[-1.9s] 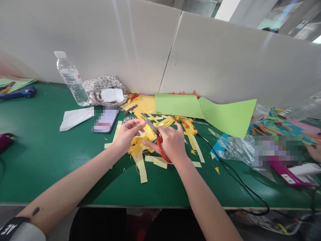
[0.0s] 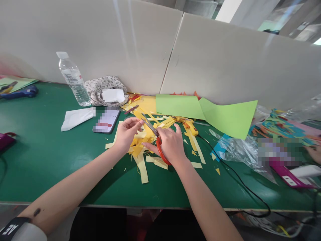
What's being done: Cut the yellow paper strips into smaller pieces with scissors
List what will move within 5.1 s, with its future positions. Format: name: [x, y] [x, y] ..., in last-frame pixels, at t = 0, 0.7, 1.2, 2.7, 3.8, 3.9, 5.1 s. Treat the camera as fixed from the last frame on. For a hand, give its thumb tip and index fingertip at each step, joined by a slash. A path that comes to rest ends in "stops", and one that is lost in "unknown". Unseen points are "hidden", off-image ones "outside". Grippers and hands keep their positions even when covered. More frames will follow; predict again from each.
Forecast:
left hand: [144, 121]/[141, 122] [145, 121]/[142, 123] [147, 124]/[144, 126] [143, 119]/[140, 120] [145, 122]/[142, 124] [145, 122]/[142, 125] [148, 125]/[146, 127]

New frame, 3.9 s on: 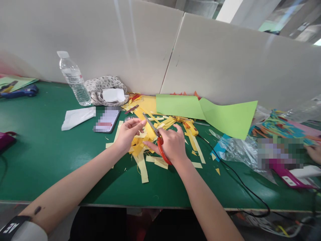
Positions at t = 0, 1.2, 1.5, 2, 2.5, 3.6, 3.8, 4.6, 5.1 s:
scissors with red and yellow handles: [159, 135] [162, 133] [158, 134] [159, 134] [162, 133] [159, 133] [159, 133] [163, 132] [165, 132]
bright yellow paper strip: [147, 126] [149, 127] [149, 129] [150, 131] [150, 129] [151, 131] [151, 131] [150, 128] [147, 125]
left hand: [146, 122]/[142, 124] [149, 125]/[146, 127] [150, 126]/[147, 128] [151, 128]/[149, 130] [149, 126]/[147, 128] [151, 128]/[148, 130] [151, 128]/[149, 129] [151, 127]/[148, 129] [149, 124]/[145, 126]
right hand: [150, 138]/[157, 136] [152, 136]/[159, 133] [150, 138]/[156, 133] [151, 137]/[157, 135] [154, 135]/[157, 129] [151, 138]/[156, 131] [151, 138]/[156, 131] [155, 133]/[160, 128] [154, 136]/[157, 130]

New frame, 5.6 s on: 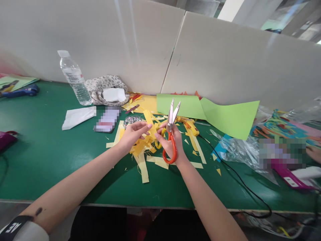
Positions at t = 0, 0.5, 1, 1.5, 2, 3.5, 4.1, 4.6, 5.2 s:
scissors with red and yellow handles: [170, 128] [161, 134] stops
bright yellow paper strip: [150, 123] [143, 119] [142, 118] [142, 118] [143, 118] [140, 117] stops
right hand: [157, 133]/[161, 128] [153, 136]/[157, 129] [150, 138]/[156, 133] [151, 138]/[158, 135] [150, 138]/[158, 135] [150, 138]/[159, 135] [150, 137]/[158, 128] [148, 140]/[157, 134] [150, 138]/[158, 135]

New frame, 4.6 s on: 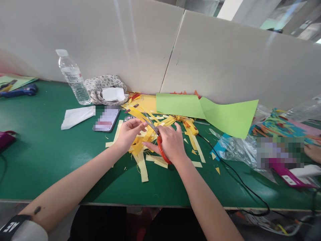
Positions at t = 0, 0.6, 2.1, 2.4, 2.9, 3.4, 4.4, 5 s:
scissors with red and yellow handles: [159, 133] [159, 133] [171, 126] [172, 125] [179, 125] [175, 125] stops
bright yellow paper strip: [139, 116] [140, 116] [153, 120] [155, 119] [151, 115] [150, 126] hidden hidden
pale yellow paper strip: [161, 159] [161, 159] [161, 159] [161, 159] [161, 159] [161, 159] [163, 160] [155, 123]
left hand: [148, 123]/[145, 126] [148, 123]/[144, 126] [154, 131]/[152, 131] [155, 135]/[153, 133] [151, 131]/[149, 125] [149, 132]/[149, 126] [156, 160]/[154, 158] [152, 128]/[148, 131]
right hand: [148, 139]/[156, 133] [150, 137]/[157, 134] [158, 132]/[163, 127] [159, 131]/[164, 126] [168, 126]/[171, 124] [172, 128]/[175, 120] [171, 128]/[172, 121] [169, 126]/[170, 120]

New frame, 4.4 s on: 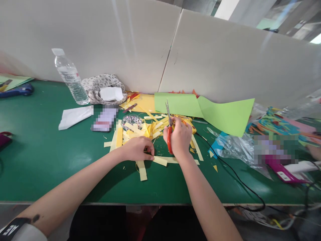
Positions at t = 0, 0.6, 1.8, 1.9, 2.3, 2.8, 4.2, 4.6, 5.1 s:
scissors with red and yellow handles: [171, 125] [173, 125] [166, 130] [168, 129] [183, 123] [179, 123] [175, 124] [182, 122] [184, 122]
pale yellow paper strip: [161, 159] [154, 123] [158, 138] [159, 137] [162, 133] [160, 133] [159, 128] [161, 134] [162, 136]
left hand: [154, 159]/[153, 158] [151, 128]/[147, 130] [157, 135]/[155, 140] [158, 137]/[155, 141] [158, 138]/[154, 141] [157, 137]/[154, 140] [156, 138]/[151, 131] [156, 143]/[155, 135] [157, 144]/[155, 141]
right hand: [169, 127]/[171, 120] [168, 125]/[169, 119] [167, 130]/[162, 126] [167, 130]/[163, 126] [168, 123]/[173, 121] [166, 123]/[169, 122] [160, 128]/[167, 124] [167, 122]/[173, 122] [168, 123]/[175, 121]

